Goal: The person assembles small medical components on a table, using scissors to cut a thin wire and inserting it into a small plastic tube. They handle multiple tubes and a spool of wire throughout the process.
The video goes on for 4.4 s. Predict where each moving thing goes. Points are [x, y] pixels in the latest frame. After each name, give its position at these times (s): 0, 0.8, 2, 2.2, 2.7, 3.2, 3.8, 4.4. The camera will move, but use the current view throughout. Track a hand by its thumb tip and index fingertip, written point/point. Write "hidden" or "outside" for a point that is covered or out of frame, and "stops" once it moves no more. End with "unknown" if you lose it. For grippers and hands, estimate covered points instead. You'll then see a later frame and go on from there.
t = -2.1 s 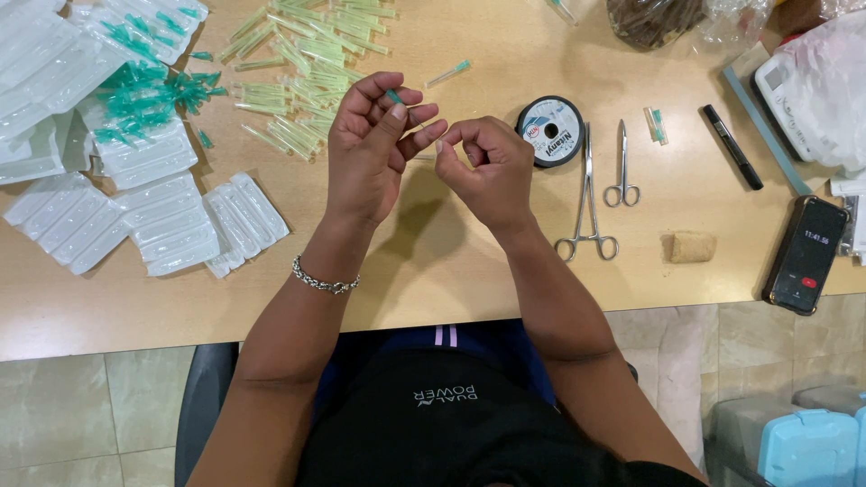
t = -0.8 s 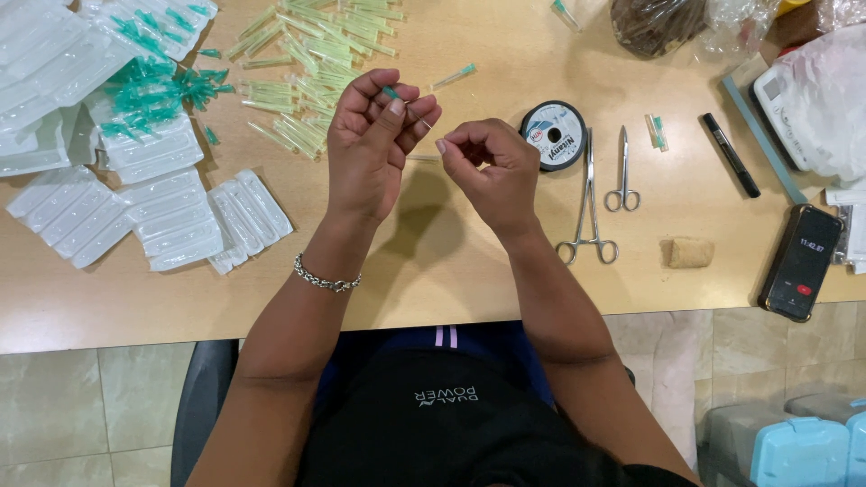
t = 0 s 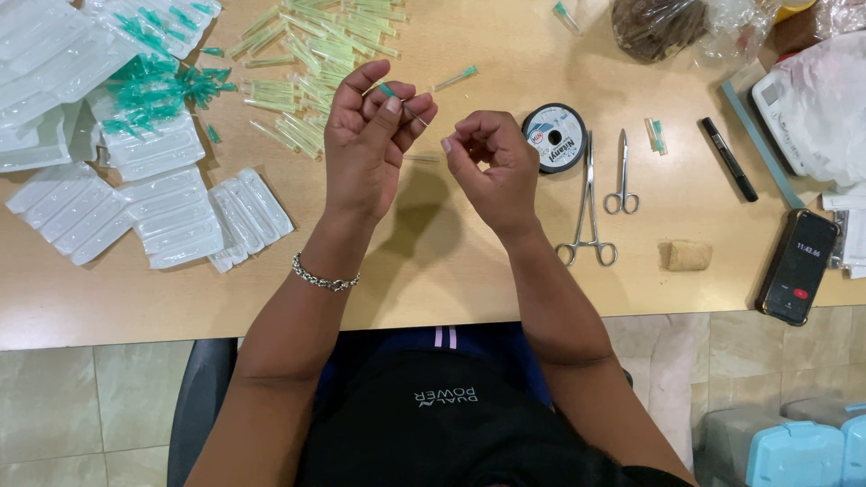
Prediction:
needle with green hub: [392, 95] [402, 100] [460, 146] [460, 143] [460, 151] [460, 145] [463, 148] [464, 151]
left hand: [397, 100]/[385, 69] [405, 105]/[387, 69] [461, 150]/[468, 132] [460, 148]/[466, 130] [463, 147]/[472, 139] [461, 149]/[467, 134] [460, 153]/[459, 128] [466, 155]/[461, 135]
right hand: [449, 141]/[462, 131] [445, 144]/[460, 127] [564, 84]/[564, 90] [652, 85]/[645, 88] [459, 133]/[460, 122] [545, 83]/[542, 87] [469, 136]/[462, 130] [462, 143]/[469, 143]

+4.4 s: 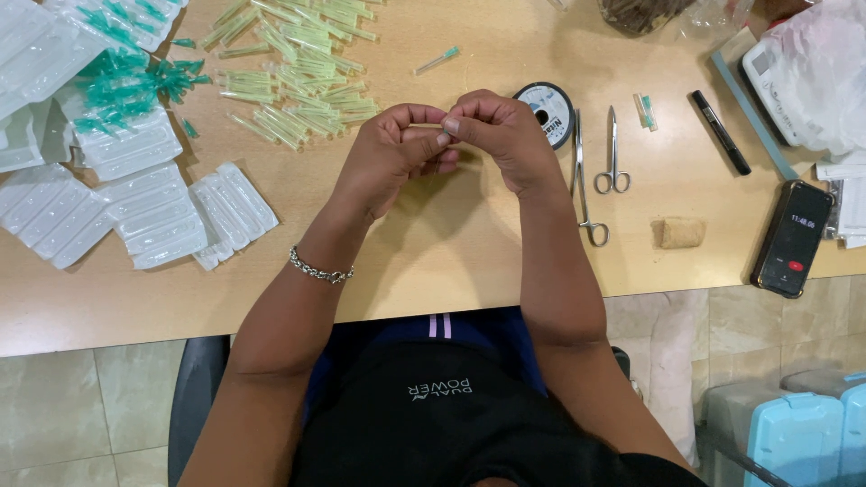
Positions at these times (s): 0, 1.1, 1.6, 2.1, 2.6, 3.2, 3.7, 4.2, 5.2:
needle with green hub: [447, 135] [448, 139] [449, 136] [448, 136] [449, 138] [425, 120] [411, 129] [403, 125] [416, 135]
long steel forceps: [580, 183] [580, 183] [580, 183] [580, 183] [580, 183] [580, 183] [580, 183] [589, 188] [437, 193]
left hand: [448, 139]/[444, 119] [451, 145]/[437, 119] [453, 146]/[438, 120] [453, 147]/[441, 121] [454, 148]/[441, 122] [437, 131]/[424, 114] [416, 133]/[405, 126] [406, 129]/[397, 122] [422, 139]/[411, 132]
right hand: [444, 127]/[451, 126] [446, 121]/[448, 123] [459, 106]/[466, 110] [471, 96]/[477, 102] [471, 94]/[476, 99] [563, 167]/[587, 156] [573, 246]/[607, 220] [576, 253]/[602, 242] [414, 273]/[431, 260]

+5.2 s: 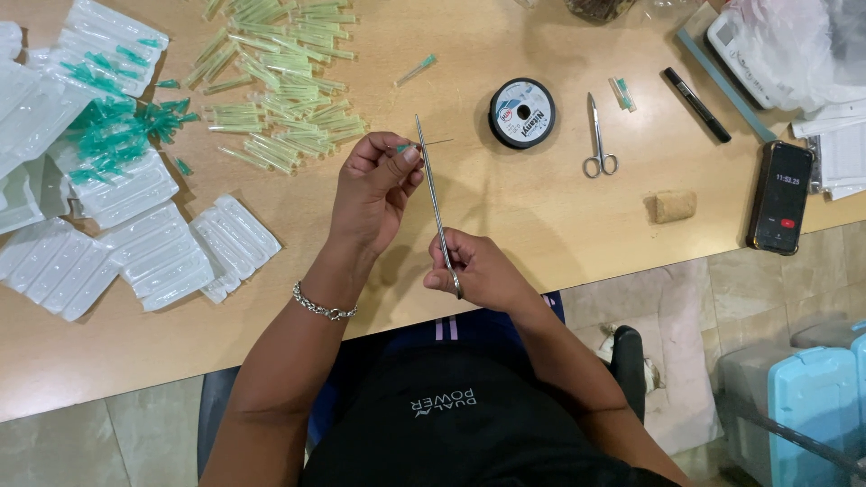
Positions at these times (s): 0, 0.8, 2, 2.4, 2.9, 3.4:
needle with green hub: [407, 147] [425, 147] [419, 155] [423, 151] [430, 158] [407, 133]
long steel forceps: [434, 200] [443, 201] [437, 203] [438, 199] [444, 210] [515, 208]
left hand: [414, 150]/[402, 145] [420, 152]/[421, 150] [416, 156]/[418, 159] [422, 154]/[417, 156] [426, 162]/[427, 163] [397, 138]/[406, 135]
right hand: [422, 281]/[436, 267] [427, 272]/[448, 268] [425, 281]/[441, 281] [415, 257]/[454, 257] [426, 296]/[446, 279] [537, 259]/[553, 223]

